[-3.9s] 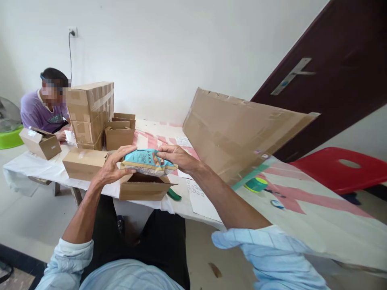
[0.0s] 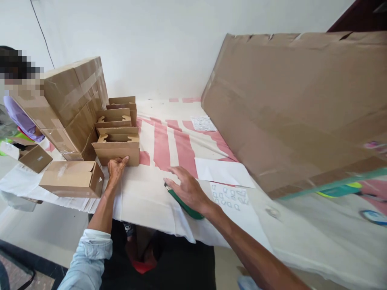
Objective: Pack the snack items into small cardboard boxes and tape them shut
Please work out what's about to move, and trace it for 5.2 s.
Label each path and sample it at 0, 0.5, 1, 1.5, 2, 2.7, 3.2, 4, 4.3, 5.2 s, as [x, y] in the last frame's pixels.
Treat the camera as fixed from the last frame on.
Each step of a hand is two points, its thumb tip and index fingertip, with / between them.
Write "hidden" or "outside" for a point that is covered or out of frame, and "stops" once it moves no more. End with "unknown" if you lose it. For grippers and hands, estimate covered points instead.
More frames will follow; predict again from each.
small cardboard box: [73, 179] [73, 179] [73, 179] [76, 177] [127, 196] [132, 201] [164, 207] [136, 222] [140, 218] [145, 233]
green utility knife: [184, 203] [179, 198] [181, 198] [180, 197] [178, 195] [181, 200] hidden hidden [191, 211] [191, 211]
small white sticker: hidden hidden hidden hidden hidden hidden hidden [121, 229] [133, 219] [124, 226]
right hand: [165, 178]/[163, 171] [180, 202]/[179, 195] [181, 202]/[180, 197] [181, 201]/[180, 197] [178, 201]/[179, 195] [179, 203]/[180, 198] [185, 213]/[182, 203] [127, 235]/[128, 233] [138, 221]/[141, 224] [125, 226]/[135, 234]

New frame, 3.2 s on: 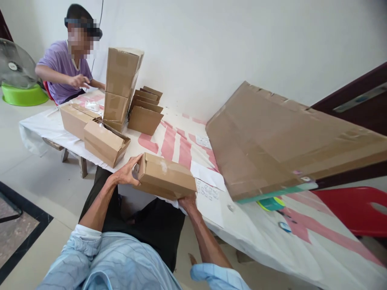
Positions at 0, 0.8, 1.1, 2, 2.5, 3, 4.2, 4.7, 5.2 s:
small cardboard box: [165, 177] [158, 167] [160, 167] [168, 169] [172, 166] [171, 162] stops
small white sticker: hidden [152, 164] [156, 166] [162, 156] [186, 158] [226, 159] [219, 193] [218, 194] [222, 194]
left hand: [139, 185]/[144, 153] [159, 188]/[153, 147] [163, 190]/[159, 148] [164, 190]/[163, 149] [163, 185]/[161, 146] [158, 178]/[156, 142] [160, 173]/[152, 137] stops
right hand: [176, 189]/[175, 182] [157, 167]/[155, 169] [159, 167]/[160, 170] [165, 155]/[168, 163] [188, 153]/[184, 162] [231, 156]/[222, 162] [220, 193]/[217, 195] [222, 196]/[215, 196] [224, 196]/[216, 193]

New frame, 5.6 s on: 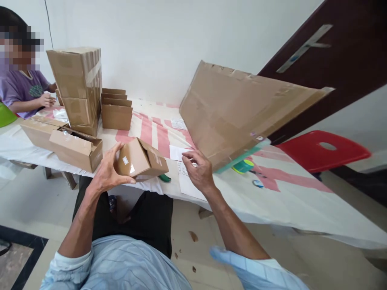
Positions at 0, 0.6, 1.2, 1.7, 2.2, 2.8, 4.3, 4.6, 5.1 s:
small cardboard box: [140, 160] [141, 166] [134, 165] [130, 169] [131, 170] [132, 170] [130, 168] stops
green utility knife: [164, 177] [164, 177] [164, 177] [160, 178] [164, 174] [139, 158] [176, 146] [163, 172] [163, 174]
left hand: [137, 184]/[123, 143] [143, 187]/[134, 147] [120, 182]/[114, 149] [114, 182]/[106, 161] [115, 182]/[108, 165] [116, 185]/[112, 164] [110, 182]/[108, 154] [109, 182]/[107, 150] [111, 181]/[107, 149]
right hand: [184, 159]/[181, 159] [135, 164]/[133, 156] [151, 157]/[149, 156] [154, 177]/[157, 176] [163, 171]/[162, 173] [138, 159]/[140, 161] [174, 151]/[173, 154] [161, 168]/[158, 168] [142, 171]/[141, 172]

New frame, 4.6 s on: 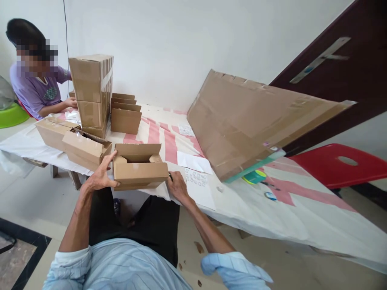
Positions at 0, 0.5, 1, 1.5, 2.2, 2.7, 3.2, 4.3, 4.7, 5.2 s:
small cardboard box: [140, 169] [137, 168] [137, 168] [139, 171] [143, 172] [146, 171] [146, 171] [146, 171] [146, 171] [150, 164]
yellow snack box: hidden [142, 169] [140, 171] [139, 169] [155, 145] [146, 137] [140, 126] [139, 124] [148, 101] [126, 125]
left hand: [118, 183]/[117, 151] [119, 182]/[116, 151] [119, 181]/[116, 151] [119, 182]/[118, 151] [120, 179]/[123, 153] [131, 142]/[127, 125] [133, 133]/[125, 128] [134, 133]/[125, 132] [137, 111]/[132, 91] [118, 126]/[117, 116]
right hand: [169, 173]/[166, 173] [151, 174]/[150, 176] [146, 172]/[142, 172] [146, 171]/[141, 169] [163, 133]/[158, 127] [159, 123]/[155, 117] [154, 126]/[152, 118] [148, 124]/[147, 118] [161, 105]/[167, 87] [158, 153]/[155, 151]

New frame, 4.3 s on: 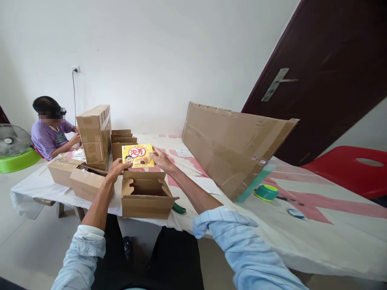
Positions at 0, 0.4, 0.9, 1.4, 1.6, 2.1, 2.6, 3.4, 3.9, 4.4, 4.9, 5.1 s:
small cardboard box: [147, 197] [147, 197] [151, 192] [143, 166] [136, 163] [128, 161] [129, 145] [129, 153] stops
small cardboard box: [90, 182] [90, 182] [90, 182] [90, 182] [90, 182] [90, 182] [90, 182] [122, 190] [143, 193] [151, 193] stops
green utility knife: [178, 208] [178, 208] [178, 208] [178, 208] [178, 208] [178, 208] [169, 197] [169, 200] [174, 199] [178, 208] stops
yellow snack box: [138, 155] [141, 139] [128, 157] [129, 151] [122, 153] hidden hidden hidden hidden hidden hidden hidden
left hand: [134, 164]/[127, 164] [133, 147]/[128, 132] [121, 158]/[119, 150] [127, 150]/[125, 145] [125, 143]/[124, 139] [138, 172]/[132, 169] [146, 160]/[140, 152] [132, 195]/[138, 174] [125, 197]/[118, 169] [136, 206]/[125, 178] [150, 206]/[135, 177] [149, 205]/[136, 177]
right hand: [146, 154]/[145, 149] [151, 141]/[155, 127] [159, 181]/[157, 178] [154, 161]/[160, 164] [147, 155]/[151, 158] [145, 160]/[144, 155] [167, 196]/[167, 190] [170, 203]/[171, 203] [174, 201]/[175, 203] [172, 185]/[170, 184] [137, 191]/[137, 193] [140, 192]/[139, 192]

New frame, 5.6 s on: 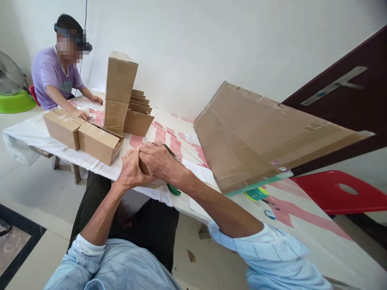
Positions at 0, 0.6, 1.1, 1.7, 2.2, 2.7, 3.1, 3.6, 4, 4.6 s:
small cardboard box: [154, 167] [162, 161] [155, 162] [155, 163] [157, 168] [156, 168] [152, 168] [153, 169] [152, 171] [156, 171]
small white sticker: [168, 155] [209, 145] [217, 188] [209, 191] hidden hidden hidden hidden hidden hidden
left hand: [154, 177]/[147, 147] [139, 171]/[134, 145] [131, 170]/[125, 145] [133, 169]/[126, 145] [132, 163]/[129, 149] [128, 158]/[127, 149] [127, 160]/[129, 152] [136, 161]/[135, 161] [136, 160]/[137, 162] [137, 158]/[138, 158]
right hand: [143, 160]/[140, 161] [211, 145]/[209, 149] [217, 189]/[215, 192] [210, 192]/[207, 195] [210, 198]/[205, 197] [168, 161]/[163, 157] [147, 158]/[144, 159] [147, 159]/[142, 162] [149, 163]/[142, 162] [150, 166]/[142, 166]

